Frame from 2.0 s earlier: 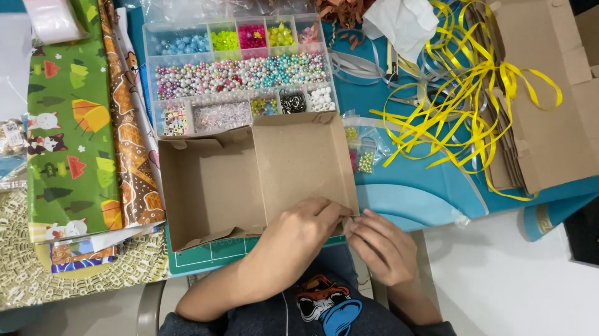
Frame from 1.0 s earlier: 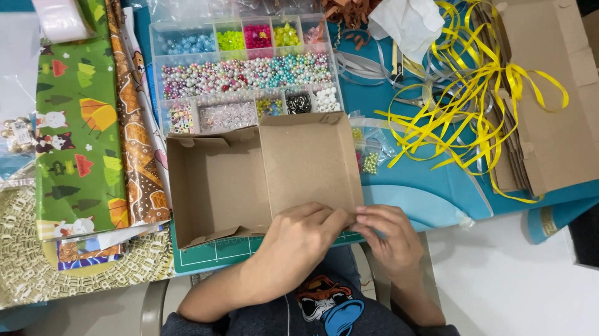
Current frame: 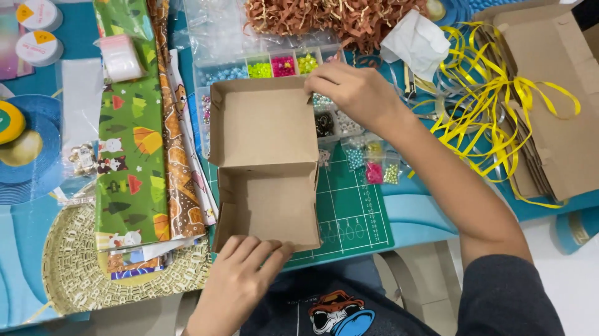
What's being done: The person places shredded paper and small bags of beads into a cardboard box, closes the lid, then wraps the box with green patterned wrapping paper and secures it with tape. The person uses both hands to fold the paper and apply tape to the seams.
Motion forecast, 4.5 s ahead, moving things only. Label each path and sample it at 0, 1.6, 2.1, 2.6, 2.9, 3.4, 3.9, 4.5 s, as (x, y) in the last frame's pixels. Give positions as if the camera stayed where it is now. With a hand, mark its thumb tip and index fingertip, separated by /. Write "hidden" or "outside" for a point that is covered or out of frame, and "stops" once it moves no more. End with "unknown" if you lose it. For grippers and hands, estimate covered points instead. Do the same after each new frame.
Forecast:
handful of brown shredded paper: hidden outside hidden hidden hidden (342, 136) (268, 218) (271, 207)
large pile of brown shredded paper: (351, 17) outside outside (308, 23) stops
left hand: (280, 253)/(289, 245) (238, 253)/(248, 248) (226, 247)/(234, 244) (224, 244)/(229, 247) (209, 230)/(204, 218) (197, 236)/(203, 207) (205, 248)/(211, 224) (261, 250)/(256, 229)
right hand: (328, 80)/(312, 90) outside unknown

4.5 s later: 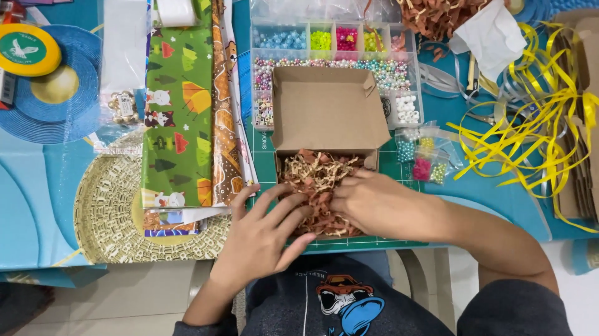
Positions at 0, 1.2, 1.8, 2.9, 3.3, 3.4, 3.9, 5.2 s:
handful of brown shredded paper: (320, 191) (322, 184) (314, 186) (322, 196) (326, 189) (320, 187) (330, 192) (332, 189)
left hand: (314, 235)/(305, 212) (352, 256)/(311, 223) (368, 263)/(326, 219) (276, 183)/(280, 137) (359, 235)/(331, 215) (363, 241)/(330, 218) (337, 232)/(333, 206) (344, 238)/(307, 206)
right hand: (341, 216)/(338, 212) (345, 226)/(343, 220) (321, 201)/(299, 175) (357, 210)/(362, 216) (358, 181)/(342, 161) (352, 177)/(340, 160) (352, 194)/(344, 166) (344, 224)/(352, 219)

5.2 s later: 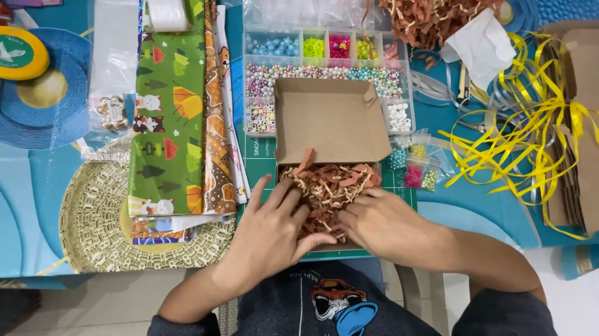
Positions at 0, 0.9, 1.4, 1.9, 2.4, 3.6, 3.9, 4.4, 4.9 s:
brown cardboard box with hinged lid: (328, 162) (325, 166) (324, 162) (324, 151) (323, 152) (332, 158) stops
handful of brown shredded paper: (326, 194) (330, 205) (317, 211) (319, 177) (312, 202) (330, 203) (330, 198) stops
left hand: (337, 244)/(300, 212) (341, 265)/(320, 223) (311, 253)/(294, 218) (307, 237)/(306, 213) (284, 228)/(276, 181) (322, 253)/(302, 212) (314, 252)/(297, 217) (307, 263)/(276, 208) (271, 229)/(259, 190)
right hand: (337, 230)/(345, 224) (332, 173)/(310, 155) (309, 192)/(292, 176) (316, 216)/(286, 182) (324, 208)/(290, 184) (351, 190)/(340, 178) (385, 225)/(376, 219) (423, 169)/(416, 157) (427, 143)/(386, 137)

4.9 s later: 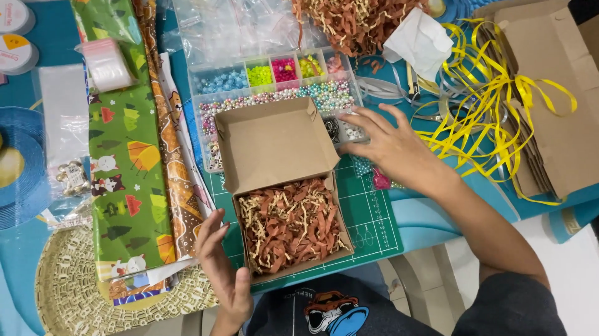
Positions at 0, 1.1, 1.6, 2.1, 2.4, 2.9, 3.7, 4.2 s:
brown cardboard box with hinged lid: (283, 184) (281, 184) (280, 185) (276, 188) (269, 191) (270, 189) (268, 192) (287, 188)
small bag of turquoise beads: (361, 165) (353, 184) (302, 194) stops
small bag of white and pink letter beads: hidden hidden hidden hidden (330, 165) (332, 169) (341, 174) (281, 215)
left hand: (241, 267)/(225, 230) (251, 251)/(227, 205) (258, 254)/(228, 209) (243, 260)/(222, 211) (243, 267)/(214, 216) (241, 264)/(215, 214) (285, 298)/(213, 216) (303, 279)/(234, 211)
right hand: (386, 147)/(345, 149) (361, 180)/(359, 175) (307, 196)/(308, 184) (310, 191)/(313, 175) (350, 155)/(350, 148) (340, 173)/(334, 161) (358, 163)/(354, 161) (281, 204)/(277, 204)

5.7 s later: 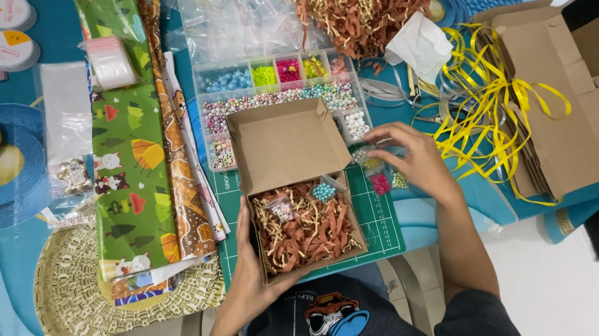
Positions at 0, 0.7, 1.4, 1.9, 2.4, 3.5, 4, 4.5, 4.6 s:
small bag of translucent yellow beads: (373, 161) (359, 160) (359, 169) (356, 202) (273, 252) (283, 253) stops
small bag of white pearl beads: (359, 156) hidden hidden hidden hidden (359, 155) (359, 167) (345, 232) (332, 232)
right hand: (371, 155)/(366, 140) (361, 151)/(357, 141) (361, 164)/(356, 155) (365, 194)/(367, 186) (276, 267)/(280, 261) (365, 159)/(368, 153) (365, 168)/(365, 158) (356, 224)/(353, 217) (345, 233)/(337, 231)

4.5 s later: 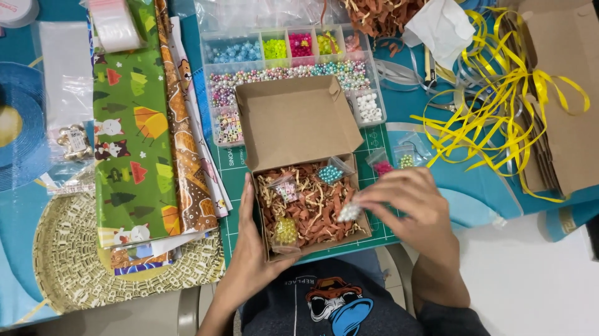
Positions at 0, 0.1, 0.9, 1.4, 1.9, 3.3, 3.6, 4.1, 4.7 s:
small bag of white pearl beads: (350, 212) (337, 212) stops
small bag of light green beads: (406, 160) (406, 160) (407, 160) (413, 166) (332, 187) (310, 183) stops
small bag of hot pink beads: (382, 166) (382, 166) (382, 166) (382, 166) hidden (383, 169) (396, 174) (307, 222) (316, 223)
right hand: (362, 205)/(360, 197) (350, 213)/(343, 210) (402, 170)/(400, 145) (421, 168)/(423, 163) (329, 182)/(325, 176) (374, 162)/(368, 144) (389, 166)/(387, 163) (315, 230)/(313, 226) (406, 160)/(410, 150)

